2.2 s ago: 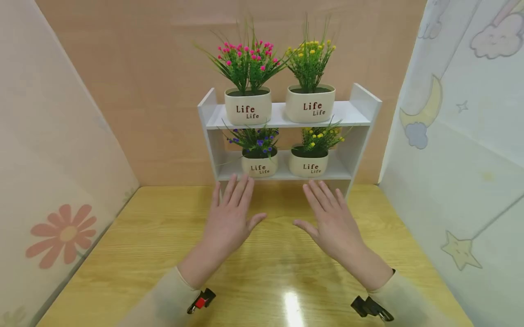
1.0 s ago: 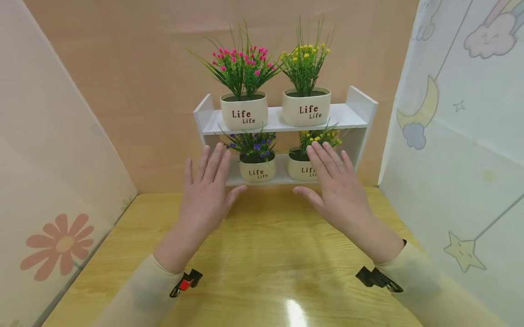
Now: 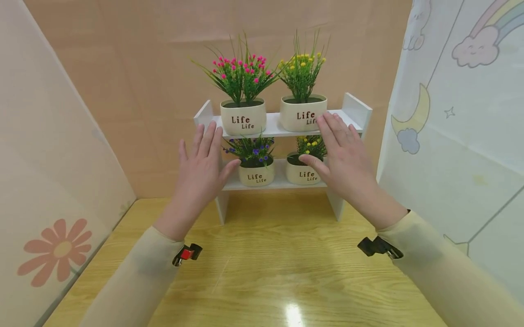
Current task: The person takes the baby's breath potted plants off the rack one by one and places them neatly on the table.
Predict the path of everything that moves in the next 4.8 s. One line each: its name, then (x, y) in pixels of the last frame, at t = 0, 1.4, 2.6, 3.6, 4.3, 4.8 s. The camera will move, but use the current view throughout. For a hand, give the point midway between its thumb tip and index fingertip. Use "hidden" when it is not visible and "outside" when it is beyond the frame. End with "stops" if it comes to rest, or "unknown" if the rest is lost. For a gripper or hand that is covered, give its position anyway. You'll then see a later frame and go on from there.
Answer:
right hand: (315, 136) (319, 105) (318, 96) stops

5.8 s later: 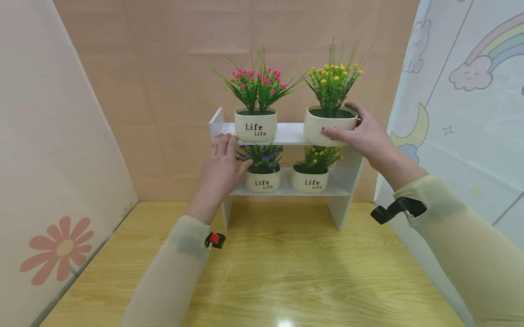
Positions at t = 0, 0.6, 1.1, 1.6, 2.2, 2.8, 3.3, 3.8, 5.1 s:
yellow baby's breath in cream pot: (331, 114) (340, 125) (346, 140) (350, 159) (354, 180) (361, 194) (362, 206) (364, 217) (369, 233)
right hand: (340, 113) (351, 126) (356, 142) (364, 162) (369, 184) (373, 200) (372, 213) (376, 223) (384, 238)

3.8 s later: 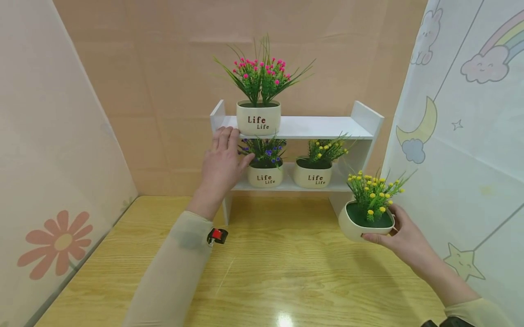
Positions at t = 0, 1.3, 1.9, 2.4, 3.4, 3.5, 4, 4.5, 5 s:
yellow baby's breath in cream pot: (368, 213) (372, 229) (373, 233) (373, 237) (372, 239) stops
right hand: (380, 219) (388, 235) (388, 239) (388, 243) (391, 240) (394, 236) (416, 215) (413, 188) (384, 162)

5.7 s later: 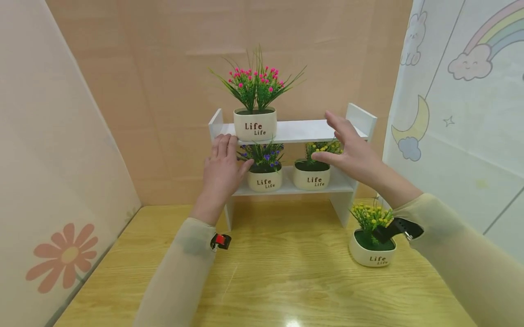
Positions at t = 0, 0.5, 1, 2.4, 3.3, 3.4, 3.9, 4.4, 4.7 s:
pink baby's breath in cream pot: (255, 110) (255, 110) (255, 110) (255, 110) (255, 111) (255, 111) (263, 106) (274, 108) (283, 110)
right hand: (324, 132) (297, 116) (282, 116) (266, 110) (263, 113) (263, 113) (269, 111) (282, 113) (291, 115)

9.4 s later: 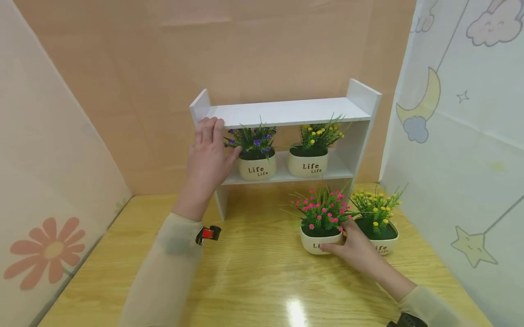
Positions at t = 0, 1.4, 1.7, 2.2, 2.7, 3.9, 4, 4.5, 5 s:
right hand: (331, 234) (332, 241) (335, 247) (334, 242) (336, 243) (356, 218) (355, 215) (352, 195) (352, 166)

